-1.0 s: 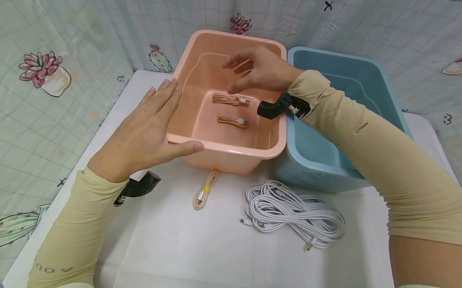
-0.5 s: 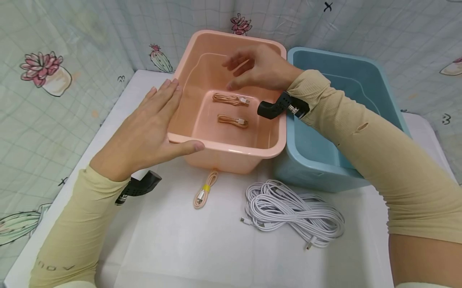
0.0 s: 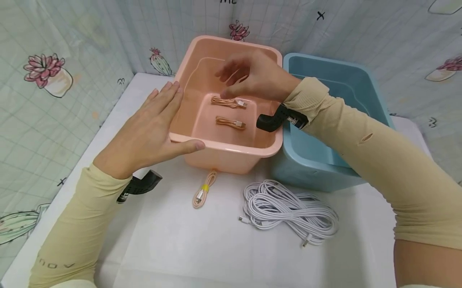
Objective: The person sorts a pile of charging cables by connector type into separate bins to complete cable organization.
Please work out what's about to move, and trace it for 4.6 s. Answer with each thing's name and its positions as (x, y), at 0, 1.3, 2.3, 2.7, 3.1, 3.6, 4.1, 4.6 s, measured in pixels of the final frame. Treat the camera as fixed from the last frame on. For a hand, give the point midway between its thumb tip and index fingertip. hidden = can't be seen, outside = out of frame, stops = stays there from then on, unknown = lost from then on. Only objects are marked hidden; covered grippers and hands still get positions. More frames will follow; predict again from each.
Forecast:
right hand: (217, 86) (214, 124) (207, 190) (204, 200) (202, 202) (199, 194) stops

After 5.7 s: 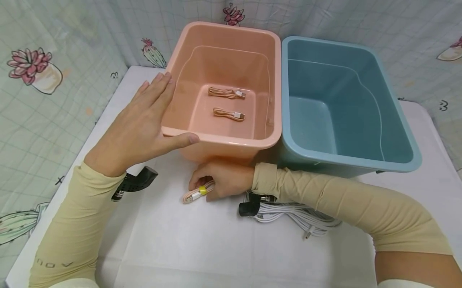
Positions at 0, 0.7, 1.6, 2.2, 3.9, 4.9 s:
pink cable with yellow tie: (201, 191) (202, 193) (198, 195) (203, 197) (180, 202) (210, 101)
right hand: (199, 196) (200, 195) (198, 195) (204, 194) (203, 185) unknown

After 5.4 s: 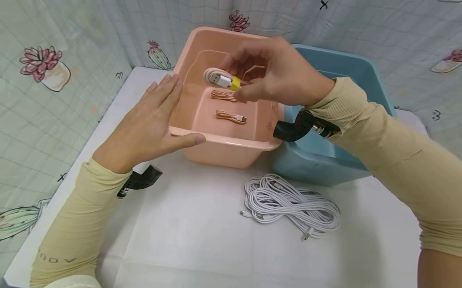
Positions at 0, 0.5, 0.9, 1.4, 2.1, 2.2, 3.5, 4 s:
pink cable with yellow tie: (232, 82) (233, 70) (225, 73) (225, 79) (227, 81) (228, 81) (208, 134) (208, 134)
right hand: (227, 85) (229, 71) (221, 73) (221, 80) (223, 81) (224, 81) (231, 77) (251, 107)

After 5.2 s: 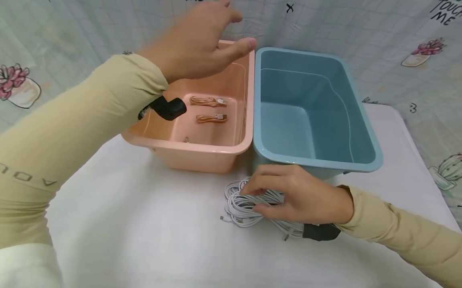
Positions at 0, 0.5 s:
left hand: (245, 32) (268, 60)

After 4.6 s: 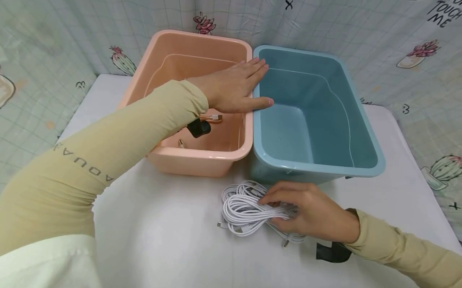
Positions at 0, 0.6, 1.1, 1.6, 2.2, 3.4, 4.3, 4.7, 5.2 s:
coiled white cable: (270, 212) (272, 215) (277, 215) (284, 212) (293, 200) (315, 104) (319, 76) (315, 68) (309, 67)
right hand: (265, 215) (268, 218) (272, 219) (279, 215) (286, 200) (314, 101) (318, 68) (313, 60) (306, 59)

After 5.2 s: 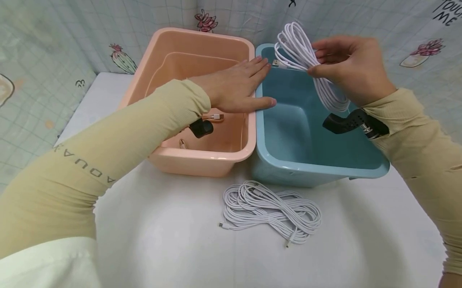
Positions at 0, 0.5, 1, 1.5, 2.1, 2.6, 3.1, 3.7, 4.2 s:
coiled white cable: (313, 66) (312, 73) (306, 81) (305, 84) (283, 119) stops
right hand: (310, 59) (307, 65) (303, 75) (300, 78) (298, 76) (297, 77) (296, 76) (291, 97) (296, 122)

